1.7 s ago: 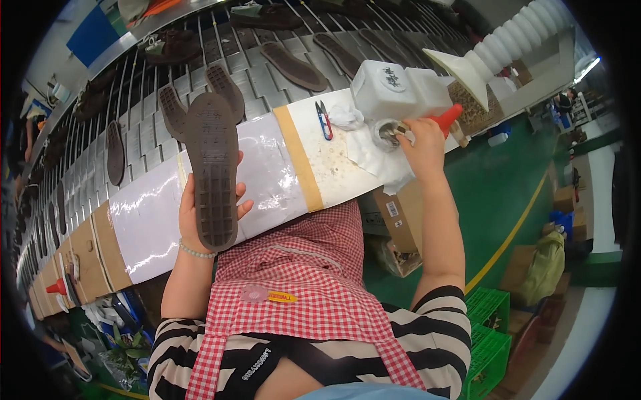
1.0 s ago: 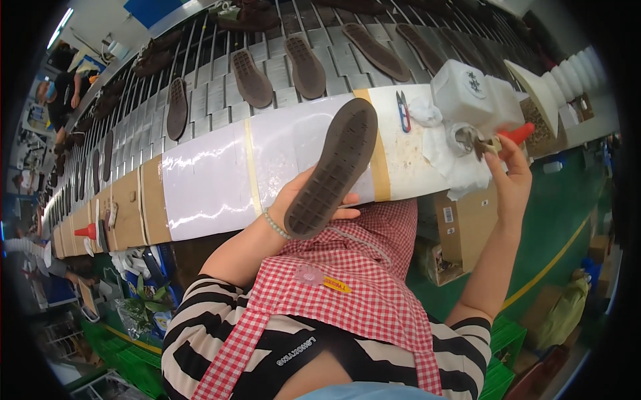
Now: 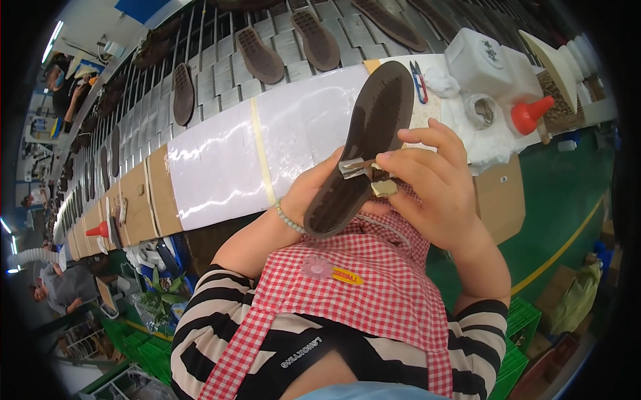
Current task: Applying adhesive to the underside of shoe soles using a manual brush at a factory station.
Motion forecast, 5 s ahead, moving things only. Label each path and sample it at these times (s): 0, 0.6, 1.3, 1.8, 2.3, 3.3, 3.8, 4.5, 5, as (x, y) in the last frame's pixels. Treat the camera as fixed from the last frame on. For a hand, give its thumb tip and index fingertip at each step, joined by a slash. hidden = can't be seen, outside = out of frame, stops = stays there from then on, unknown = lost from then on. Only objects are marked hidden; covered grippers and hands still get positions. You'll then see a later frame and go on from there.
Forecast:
brown rubber shoe sole: (363, 148) (358, 139) (360, 144) (349, 135) (349, 140) (359, 145) (364, 150) (307, 130) (336, 139)
small adhesive brush with taped handle: (369, 173) (340, 213) (372, 200) (365, 198) (362, 210) (402, 166) (434, 131) (487, 111) (506, 119)
left hand: (341, 145)/(379, 153) (340, 132)/(370, 129) (345, 132)/(382, 132) (328, 122)/(367, 114) (332, 125)/(372, 118) (337, 140)/(376, 135) (343, 150)/(384, 156) (263, 116)/(303, 102) (306, 115)/(353, 114)
right hand: (396, 185)/(384, 160) (369, 217)/(352, 199) (396, 215)/(381, 195) (372, 221)/(384, 189) (374, 228)/(385, 196) (411, 182)/(427, 155) (444, 144)/(456, 117) (490, 116)/(495, 99) (509, 132)/(516, 111)

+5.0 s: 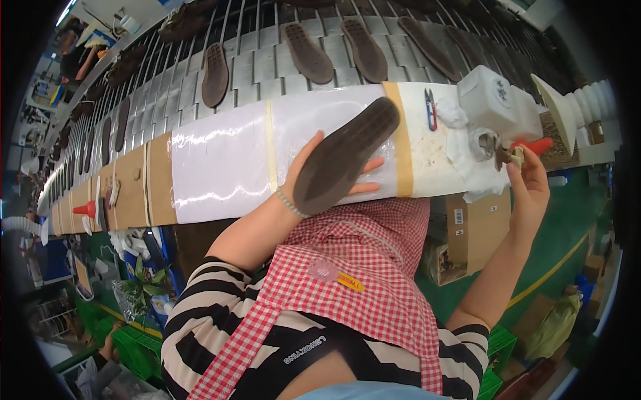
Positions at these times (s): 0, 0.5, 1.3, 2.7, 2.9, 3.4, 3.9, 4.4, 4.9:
brown rubber shoe sole: (346, 156) (365, 158) (364, 163) (365, 157) (366, 156) (371, 155) (377, 151) (346, 133) (337, 126)
small adhesive brush with taped handle: (506, 154) (368, 178) (347, 208) (369, 214) (374, 209) (394, 192) (406, 173) (347, 218) (352, 209)
left hand: (320, 129)/(364, 134) (352, 138)/(389, 135) (354, 140)/(386, 141) (349, 132)/(391, 134) (350, 129)/(392, 129) (354, 134)/(393, 130) (381, 146)/(398, 134) (325, 112)/(363, 100) (310, 106)/(349, 90)
right hand: (507, 166)/(516, 147) (389, 196)/(384, 168) (372, 219)/(361, 200) (379, 235)/(393, 201) (382, 228)/(396, 199) (404, 208)/(420, 182) (416, 192)/(431, 162) (364, 235)/(367, 214) (358, 229)/(368, 206)

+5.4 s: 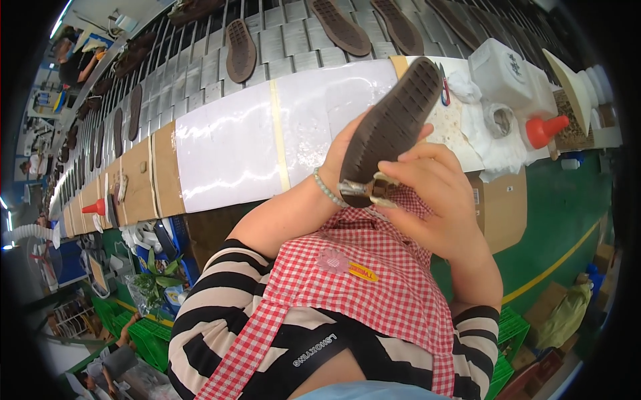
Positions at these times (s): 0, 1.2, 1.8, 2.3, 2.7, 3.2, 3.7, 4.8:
brown rubber shoe sole: (391, 128) (345, 120) (231, 92) (232, 63) stops
small adhesive brush with taped handle: (371, 190) (452, 120) (343, 139) (373, 146) (402, 149) (380, 133) (516, 131) (539, 148)
brown rubber shoe sole: (240, 51) (240, 51) (240, 51) (240, 51) (99, 108) (88, 102) (228, 41) (382, 134)
left hand: (372, 106)/(411, 107) (315, 94)/(365, 92) (205, 88)/(225, 65) (180, 73)/(181, 72) (154, 115)/(139, 115) (146, 88)/(163, 67) (204, 74)/(249, 38) (364, 115)/(401, 112)
right hand: (390, 201)/(391, 163) (458, 137)/(477, 108) (353, 144)/(352, 123) (383, 148)/(383, 131) (399, 148)/(395, 147) (388, 134)/(387, 121) (519, 144)/(531, 126) (539, 156)/(547, 141)

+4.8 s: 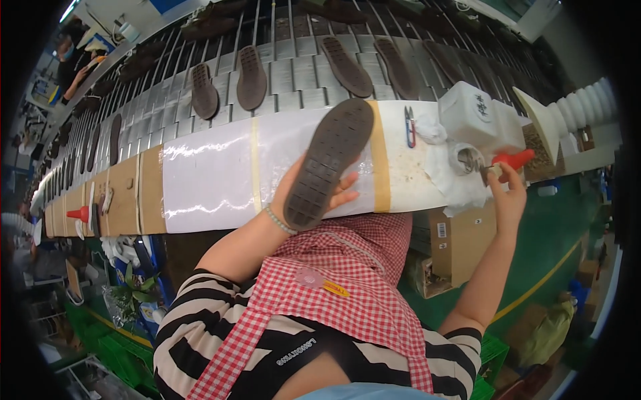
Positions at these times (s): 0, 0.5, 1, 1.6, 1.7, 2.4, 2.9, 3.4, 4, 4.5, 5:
small adhesive brush with taped handle: (486, 170) (376, 167) (335, 211) (323, 236) (333, 233) (349, 224) (370, 202) (394, 185) (473, 154) (496, 171) (350, 189)
brown rubber shoe sole: (329, 164) (345, 187) (343, 179) (340, 182) (342, 182) (337, 167) (347, 173) (352, 179) (287, 134) (291, 196) (329, 168)
left hand: (309, 150)/(342, 146) (322, 179)/(357, 187) (328, 173)/(357, 172) (331, 167)/(363, 174) (331, 165)/(365, 169) (322, 152)/(361, 144) (332, 164)/(370, 161) (332, 166)/(370, 166) (260, 114)/(287, 95) (281, 167)/(322, 169) (313, 147)/(342, 130)
right hand: (484, 177)/(494, 162) (400, 184)/(395, 155) (357, 224)/(348, 200) (350, 254)/(335, 243) (360, 252)/(345, 240) (354, 242)/(369, 215) (374, 220)/(388, 197) (403, 198)/(423, 175) (476, 160)/(486, 145) (493, 173)/(500, 161) (370, 206)/(367, 175)

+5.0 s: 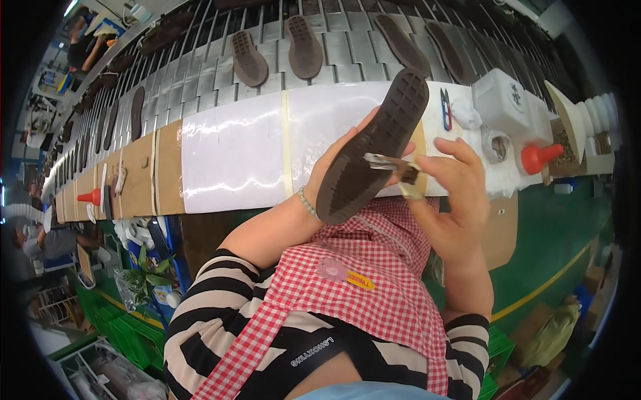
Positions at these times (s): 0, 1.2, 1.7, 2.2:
small adhesive brush with taped handle: (398, 171) (348, 212) (377, 210) (386, 206)
brown rubber shoe sole: (374, 147) (374, 163) (380, 175) (371, 146)
left hand: (355, 123)/(384, 108) (373, 131)/(401, 134) (374, 146)/(410, 143) (345, 116)/(399, 119)
right hand: (415, 191)/(419, 158) (372, 223)/(360, 203) (406, 232)/(390, 217) (395, 222)/(412, 193)

